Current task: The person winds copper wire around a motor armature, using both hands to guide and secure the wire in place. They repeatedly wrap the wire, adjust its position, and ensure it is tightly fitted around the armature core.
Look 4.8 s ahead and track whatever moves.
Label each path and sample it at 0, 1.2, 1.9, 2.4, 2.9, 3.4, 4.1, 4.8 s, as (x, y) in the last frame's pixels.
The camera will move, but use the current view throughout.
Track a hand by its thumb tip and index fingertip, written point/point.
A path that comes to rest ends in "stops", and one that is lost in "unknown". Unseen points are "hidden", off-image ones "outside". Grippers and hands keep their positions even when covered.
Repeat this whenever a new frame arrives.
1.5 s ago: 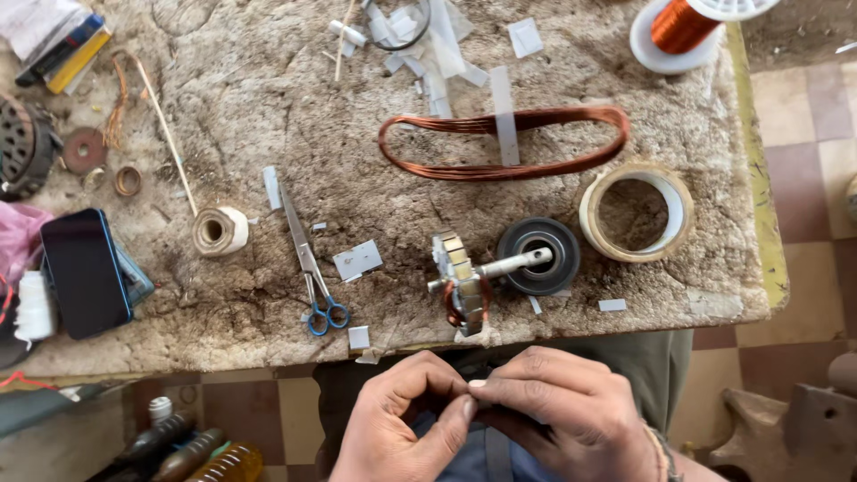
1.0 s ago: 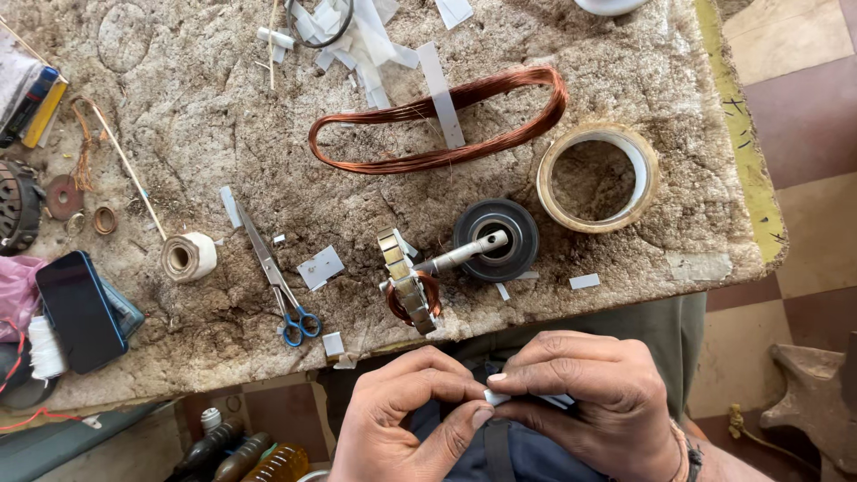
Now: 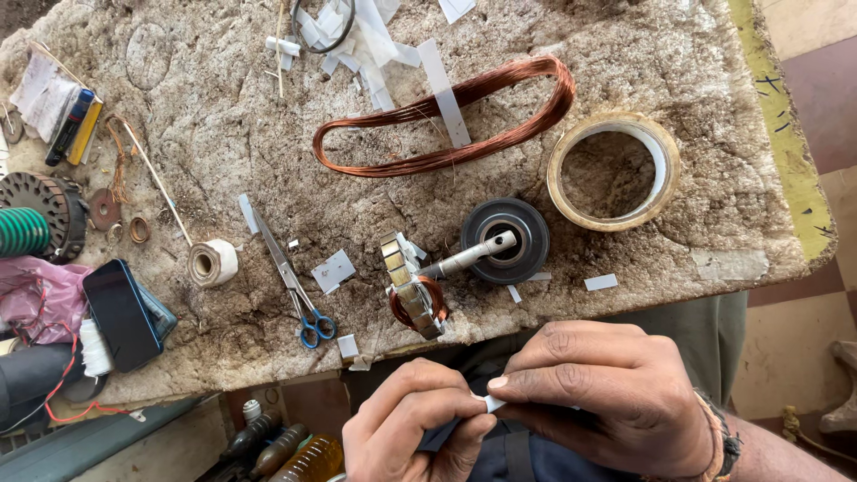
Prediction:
motor armature with shaft: (412, 284) (402, 283) (392, 273) (384, 271) (383, 273) (381, 272) (379, 275) (375, 288)
small folded white insulation piece: (490, 402) (432, 293) (409, 279) (399, 276) (397, 278) (394, 277) hidden hidden
left hand: (499, 413)/(472, 393) (450, 321)/(392, 245) (444, 323)/(387, 235) (430, 320)/(381, 230) (432, 324)/(380, 231) (430, 324)/(379, 231) (426, 333)/(378, 240) (420, 336)/(366, 241)
right hand: (502, 415)/(502, 383) (454, 298)/(435, 279) (434, 283)/(418, 269) (427, 273)/(406, 262) (425, 271)/(402, 263) (431, 275)/(404, 262) (432, 292)/(397, 274) (431, 286)/(409, 271)

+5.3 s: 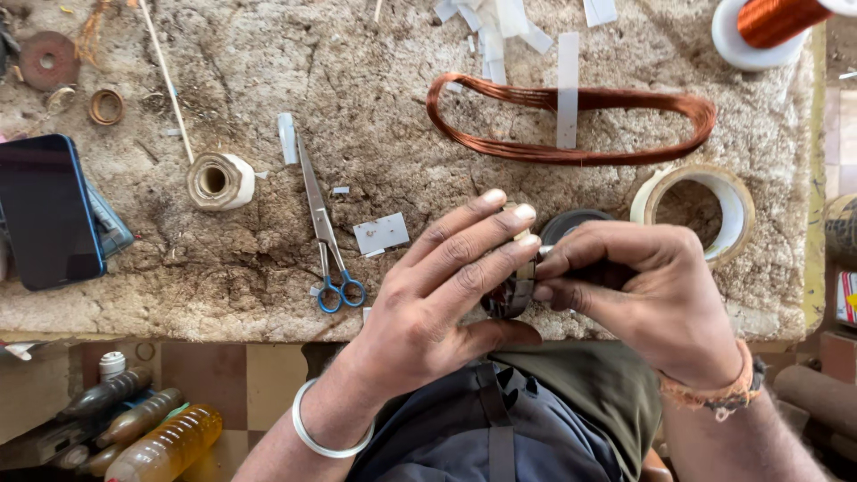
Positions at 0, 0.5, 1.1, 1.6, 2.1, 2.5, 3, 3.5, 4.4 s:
motor armature with shaft: (516, 284) (510, 264) (510, 262) (544, 280) (544, 280) (544, 280) (544, 280) (525, 284) (511, 291)
left hand: (532, 342)/(531, 238) (488, 304)/(474, 278) (501, 296)/(497, 302) (438, 209)/(512, 93) (389, 264)/(498, 107) (419, 311)/(550, 170) (348, 372)/(456, 246) (574, 327)/(506, 279) (561, 332)/(497, 287)
right hand: (548, 295)/(544, 272) (552, 297)/(555, 260) (545, 291)/(537, 273) (796, 158)/(646, 61) (825, 190)/(684, 20) (820, 247)/(664, 46) outside/(770, 139) (598, 317)/(538, 279) (586, 292)/(523, 269)

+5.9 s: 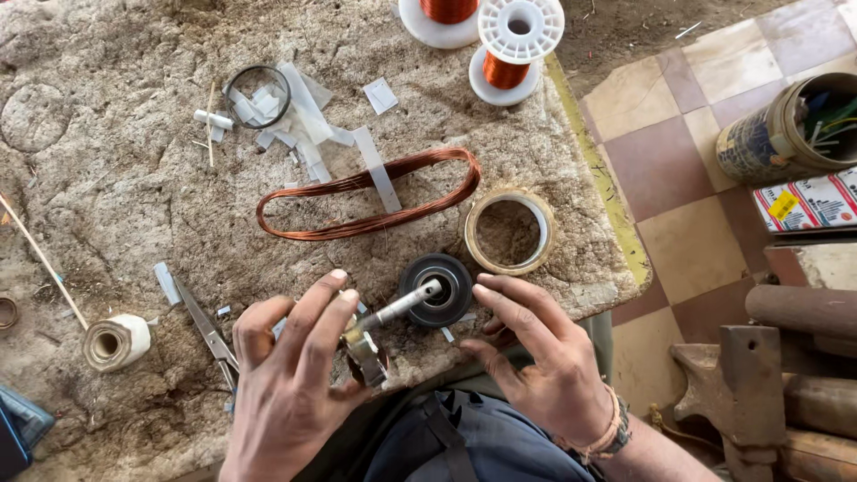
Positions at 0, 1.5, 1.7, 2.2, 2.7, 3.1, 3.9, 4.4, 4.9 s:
motor armature with shaft: (359, 341) (369, 330) (361, 319) stops
long translucent plastic strip: (376, 170) (376, 170) (376, 170) (376, 170) (376, 170) (374, 160) (204, 157) (186, 148) (186, 148)
left hand: (381, 378)/(345, 297) (400, 374)/(344, 281) (415, 386)/(335, 271) (288, 173)/(286, 157) (332, 181)/(328, 186) (352, 140)/(337, 152) (183, 112)/(149, 114) (332, 179)/(320, 176) (297, 185)/(270, 216)
right hand: (468, 346)/(477, 285) (434, 324)/(446, 228) (432, 330)/(455, 231) (428, 326)/(463, 235) (436, 321)/(468, 232) (430, 319)/(463, 233) stops

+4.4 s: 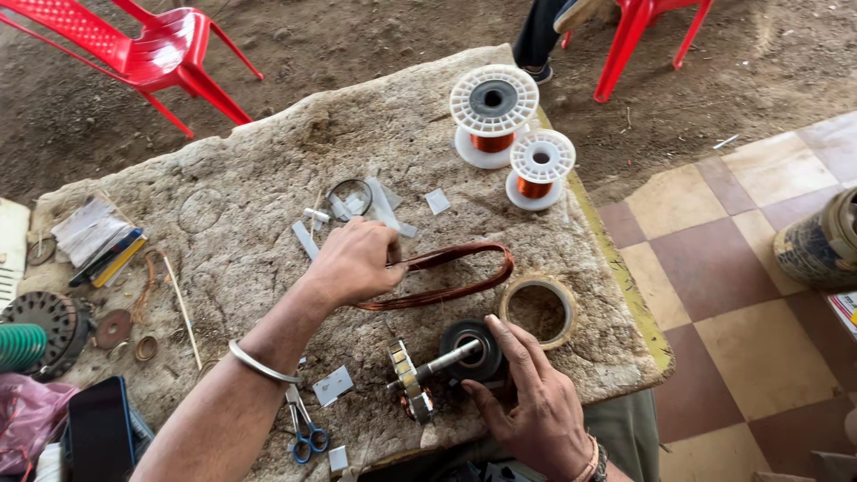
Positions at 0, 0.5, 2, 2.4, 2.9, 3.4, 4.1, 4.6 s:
copper wire coil: (431, 277) (430, 273) (476, 291) (459, 293) (455, 295) (448, 275) (451, 260) (450, 318)
left hand: (396, 268)/(388, 265) (370, 271)/(347, 294) (346, 283)/(374, 298) (349, 287)/(370, 288) (362, 292)/(377, 296) (374, 318)/(376, 303) (385, 276)/(354, 179) (344, 302)/(390, 329)
right hand: (469, 386)/(497, 315) (466, 388)/(493, 316) (550, 343)/(520, 257) (626, 330)/(622, 259) (516, 305)/(538, 218) (536, 310)/(527, 281) (507, 316)/(484, 306) (499, 340)/(476, 320)

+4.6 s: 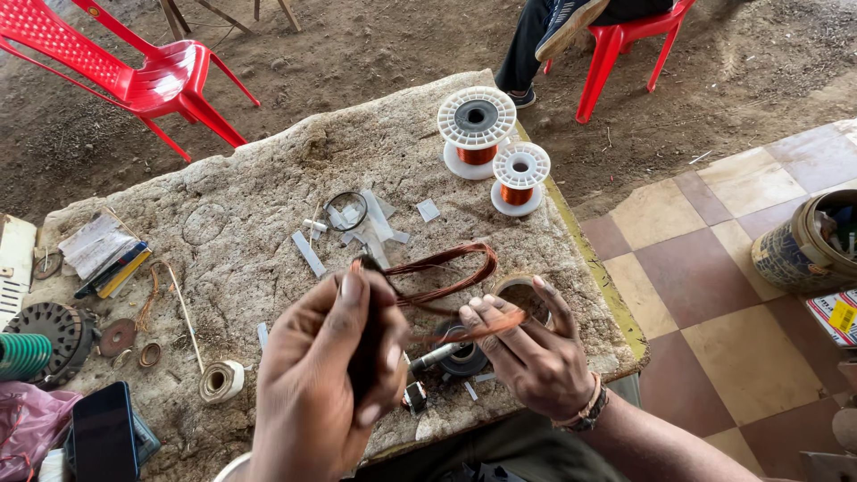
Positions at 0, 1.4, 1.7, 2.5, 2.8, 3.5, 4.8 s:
copper wire coil: (439, 303) (433, 294) (466, 258) (457, 311) (469, 316) (423, 339) (331, 363)
left hand: (347, 283)/(387, 306) (369, 325)/(350, 238) (376, 307)/(380, 250) (390, 379)/(398, 358) (427, 377)/(421, 358) (366, 403)/(356, 388) (247, 428)/(251, 397)
right hand: (486, 333)/(464, 314) (498, 334)/(483, 331) (535, 301)/(518, 293) (541, 326)/(524, 303) (554, 388)/(539, 284) (496, 358)/(489, 295) (431, 373)/(420, 321)

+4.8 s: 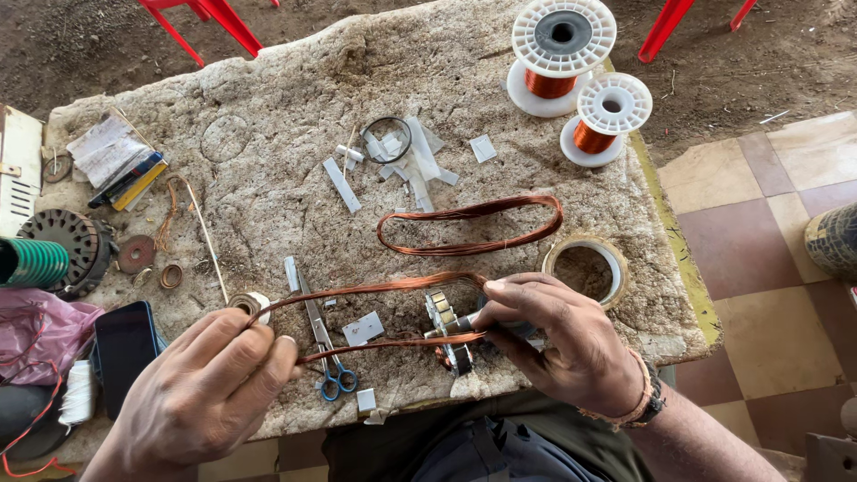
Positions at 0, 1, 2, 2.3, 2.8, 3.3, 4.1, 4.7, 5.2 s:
copper wire coil: (375, 315) (370, 347) (409, 345) (405, 331) (401, 328) (387, 326) (386, 331) (381, 329) (380, 336)
left hand: (279, 372)/(285, 341) (263, 372)/(283, 333) (380, 416)/(366, 350) (460, 402)/(447, 362) (425, 389)/(435, 363) (411, 391)/(440, 353) (422, 374)/(443, 352) (408, 377)/(425, 352) (414, 381)/(433, 354)
right hand: (486, 337)/(490, 282) (482, 369)/(478, 343) (484, 368)/(484, 347) (481, 369)/(483, 350) (479, 362)/(481, 336) (476, 357)/(484, 326) (484, 360)/(480, 337) (515, 329)/(525, 304) (477, 342)/(461, 292)

